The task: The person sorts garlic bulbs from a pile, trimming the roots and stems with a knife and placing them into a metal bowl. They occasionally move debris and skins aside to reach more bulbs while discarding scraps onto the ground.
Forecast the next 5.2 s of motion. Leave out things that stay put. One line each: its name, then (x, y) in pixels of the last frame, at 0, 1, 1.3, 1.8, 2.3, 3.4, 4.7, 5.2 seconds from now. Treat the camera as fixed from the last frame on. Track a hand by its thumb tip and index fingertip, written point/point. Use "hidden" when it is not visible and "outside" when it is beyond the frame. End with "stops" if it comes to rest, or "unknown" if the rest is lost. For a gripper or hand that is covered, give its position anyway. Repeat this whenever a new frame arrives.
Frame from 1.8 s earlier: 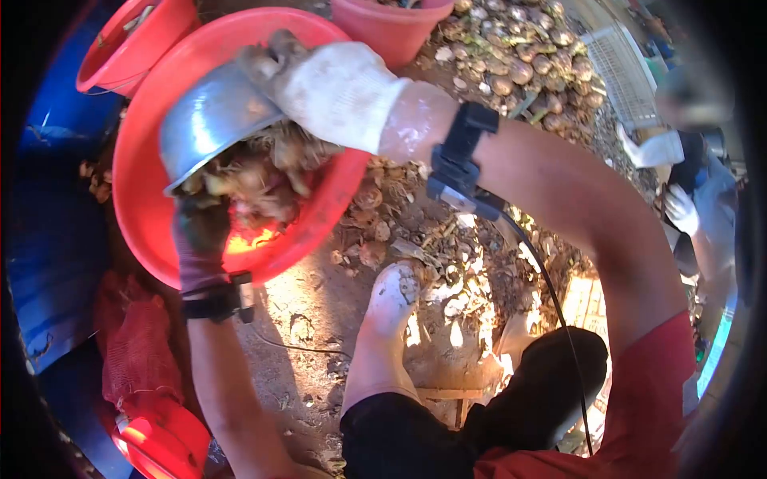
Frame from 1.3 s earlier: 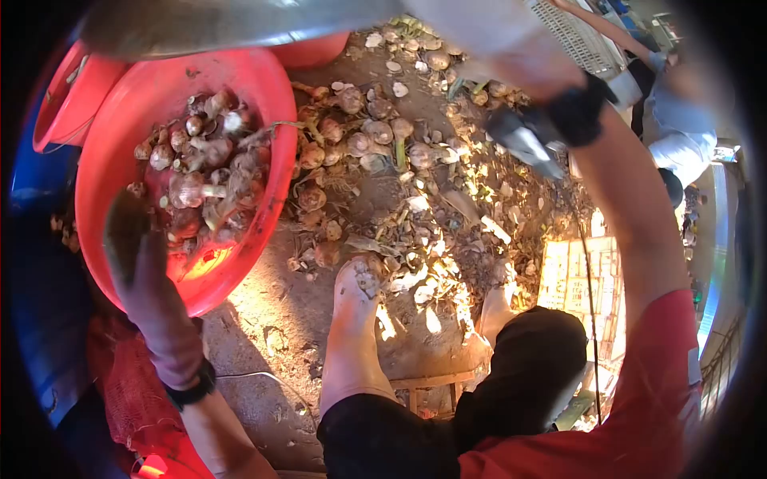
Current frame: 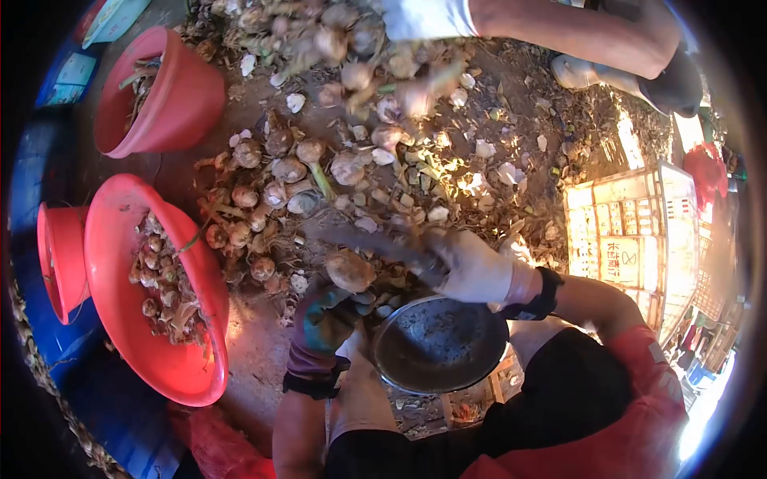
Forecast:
knife: (378, 247) (375, 303) (377, 306) (367, 273) (364, 319) (406, 238) (375, 320) (457, 188)
small garlic bulb: (349, 271) (365, 286) (366, 293) (387, 289) (364, 300) (439, 354) stops
garlic bulb with short stem: hidden (339, 239) (339, 239) (339, 239) (339, 239) (357, 302) (353, 299) (476, 353)
left hand: (336, 290)/(347, 264) (374, 312)/(390, 305) (378, 320)/(392, 322) (408, 314)/(403, 280) (394, 311)/(386, 286) (358, 308)/(354, 282) (358, 320)/(366, 311) (448, 296)/(440, 251)
right hand: (426, 267)/(420, 246) (420, 285)/(423, 267) (429, 286)/(423, 267) (408, 292)/(409, 265) (413, 301)/(421, 276) (421, 254)/(432, 241) (417, 308)/(413, 285) (473, 216)/(485, 215)

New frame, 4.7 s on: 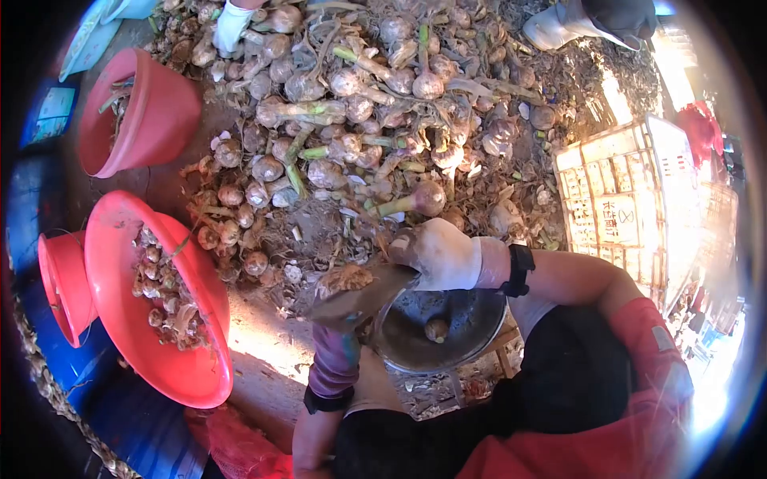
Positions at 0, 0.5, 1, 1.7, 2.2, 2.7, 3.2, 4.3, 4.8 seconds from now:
knife: (362, 299) (428, 157) (438, 216) (382, 249) (368, 333) (372, 253) (394, 224) (374, 245) (362, 288)
garlic bulb with short stem: (345, 283) (476, 327) (436, 316) stops
garlic bulb with long yellow-green stem: (425, 200) (425, 200) (414, 210) (382, 303) (310, 260) (362, 307) (416, 305) stops
round brown garlic bulb: (255, 262) (255, 262) (255, 262) (255, 262) (255, 262) (255, 262) (256, 260) (351, 261) (352, 269)
left hand: (346, 302)/(356, 293) (435, 268)/(421, 224) (434, 238)/(421, 203) (400, 318)/(383, 277) (305, 278)/(317, 262) (391, 331)/(383, 300) (268, 265)/(241, 247) (374, 282)/(349, 236) (369, 289)/(350, 261)
right hand: (404, 283)/(397, 261) (447, 183)/(463, 182) (468, 225)/(472, 214) (419, 263)/(406, 240) (409, 323)/(410, 309) (409, 261)/(412, 246) (420, 231)/(427, 228) (401, 258)/(405, 251) (417, 279)/(412, 258)

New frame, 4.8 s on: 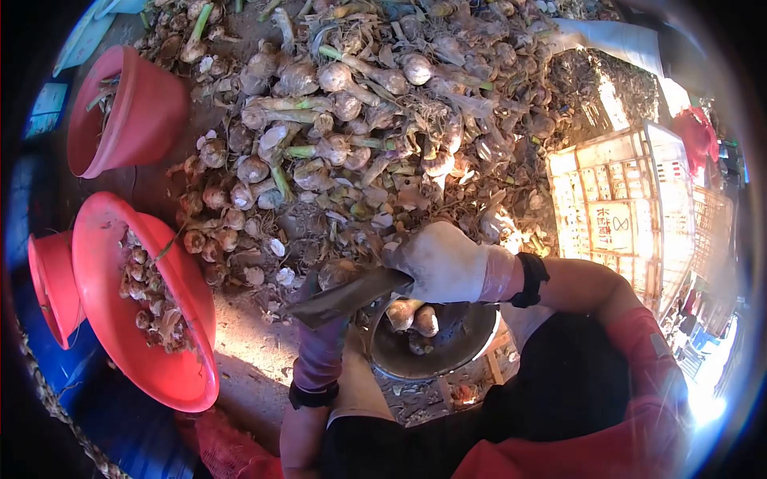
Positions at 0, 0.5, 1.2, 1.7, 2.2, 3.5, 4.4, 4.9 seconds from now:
knife: (348, 297) (390, 218) (404, 200) (399, 215) (379, 226) (359, 286) (356, 281) (395, 199)
round brown garlic bulb: (338, 274) (434, 342) (449, 315) stops
large garlic bulb: (313, 175) (313, 175) (335, 197) (354, 249) (373, 253) (346, 258) (331, 266) (448, 337)
left hand: (355, 298)/(336, 267) (436, 380)/(441, 312) (350, 209)/(317, 181) (369, 261)/(354, 234) (379, 275)/(358, 225) (352, 297)/(351, 277) (341, 281)/(362, 279) (351, 276)/(336, 247)
right hand: (404, 288)/(400, 266) (417, 228)/(425, 223) (430, 219)/(432, 211) (418, 222)/(423, 209) (406, 251)/(408, 240) (410, 279)/(404, 255) (411, 265)/(399, 240) (416, 208)/(421, 207)

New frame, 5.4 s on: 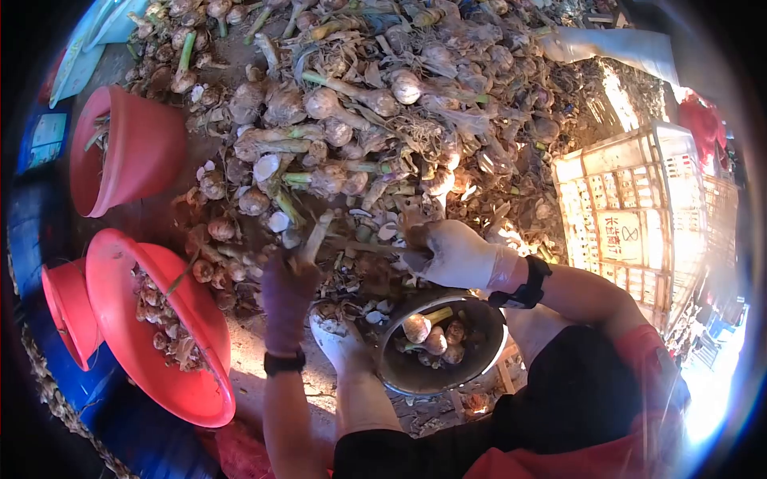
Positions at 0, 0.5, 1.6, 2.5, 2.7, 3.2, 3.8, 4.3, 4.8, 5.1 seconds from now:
knife: (372, 248) (359, 283) (376, 226) (361, 288) (359, 300) (371, 255) (350, 289) (353, 289) (387, 235) (385, 249)
garlic bulb with pale stem: (306, 254) (354, 298) (451, 318) stops
garlic bulb with green stem: (254, 201) (254, 201) (254, 201) (349, 270) (346, 287) (352, 310) (292, 286) (309, 280) (420, 384) (420, 384)
left hand: (312, 263)/(293, 254) (370, 326)/(350, 275) (373, 305)/(344, 260) (362, 300)/(348, 271) (369, 312)/(350, 283) (365, 334)/(348, 279) (298, 307)/(299, 270) (321, 306)/(318, 284) (347, 323)/(331, 295) (270, 249)/(243, 246)
right hand: (409, 259)/(412, 252) (393, 295)/(396, 281) (405, 253)/(407, 244) (407, 287)/(406, 269) (403, 296)/(399, 276) (406, 263)/(410, 255) (396, 299)/(399, 279) (403, 294)/(404, 273) (405, 250)/(414, 243) (402, 262)/(410, 252)

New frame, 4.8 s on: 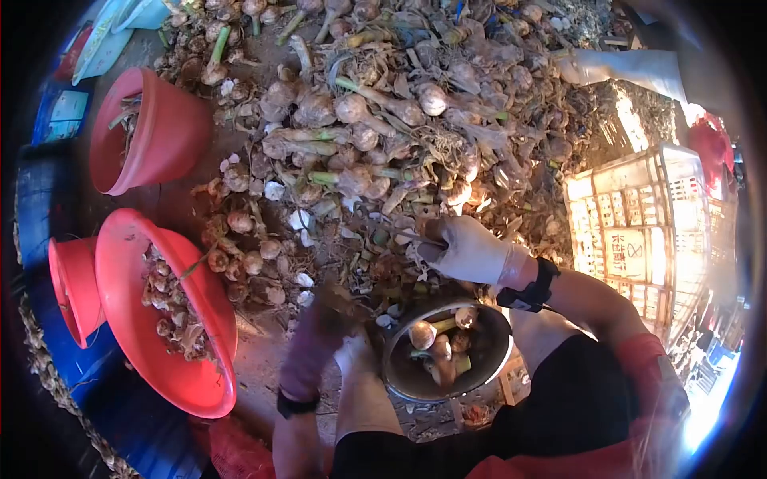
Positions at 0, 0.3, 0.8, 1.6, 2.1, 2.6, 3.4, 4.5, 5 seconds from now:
knife: (407, 237) (404, 251) (403, 254) (381, 300) (394, 254) (397, 257) (379, 271) (399, 259) (396, 262)
small brown garlic bulb: (271, 249) (270, 243) (348, 293) (360, 292) (434, 353) (457, 342) (457, 342) hidden hidden
garlic bulb with dry stalk: (253, 262) (253, 262) (253, 262) (253, 262) (253, 262) (277, 256) (361, 294) (470, 402) (467, 340)
left hand: (359, 322)/(346, 293) (288, 245)/(261, 240) (363, 309)/(352, 286) (368, 319)/(357, 291) (430, 396)/(447, 349) (294, 267)/(277, 254) (379, 313)/(368, 282) (449, 440)/(461, 390) (259, 296)/(228, 296)
right hand: (423, 252)/(432, 247) (420, 264)/(427, 256) (423, 271)/(426, 262) (413, 295)/(411, 276) (420, 254)/(423, 245) (418, 269)/(423, 263) (407, 284)/(409, 269) (420, 274)/(426, 267) (410, 279)/(418, 270)

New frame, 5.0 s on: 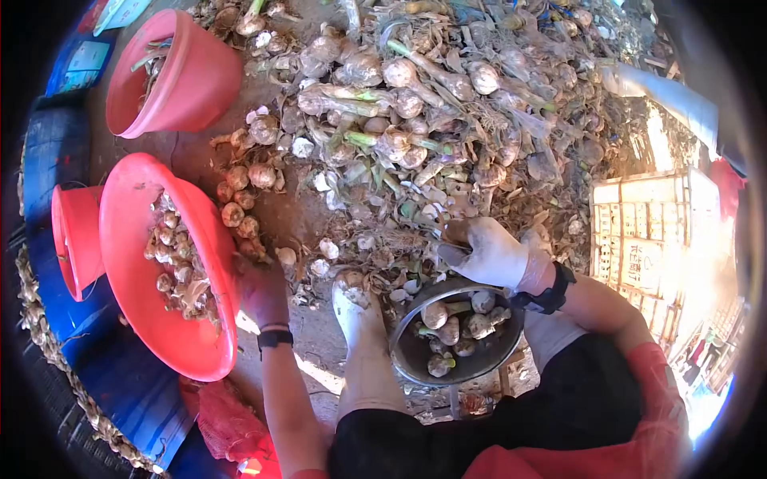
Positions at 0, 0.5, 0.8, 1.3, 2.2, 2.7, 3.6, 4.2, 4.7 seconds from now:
knife: (429, 235) (431, 239) (424, 239) (436, 216) (392, 261) (399, 246) (439, 213) (474, 181) (406, 272)
dry husky garlic bulb: (254, 257) (286, 261) (293, 246) (148, 148) hidden hidden hidden hidden hidden
pale garlic bulb: hidden hidden hidden (273, 258) (357, 261) (394, 262) (454, 347) (436, 341) (436, 341)
garlic bulb with roots: hidden hidden hidden hidden hidden hidden hidden (394, 181) (399, 251)
left hand: (272, 256)/(238, 253) (304, 280)/(298, 267) (304, 268)/(302, 252) (158, 139)/(169, 137) (376, 267)/(366, 259) (414, 293)/(398, 243) (462, 359)/(462, 315) (398, 187)/(384, 151) (413, 280)/(395, 244)
right hand: (442, 254)/(450, 246) (446, 257)/(457, 249) (445, 259)/(450, 249) (451, 245)/(446, 222) (431, 268)/(434, 255) (432, 265)/(444, 255) (458, 229)/(462, 220) (488, 211)/(488, 212) (455, 277)/(453, 256)

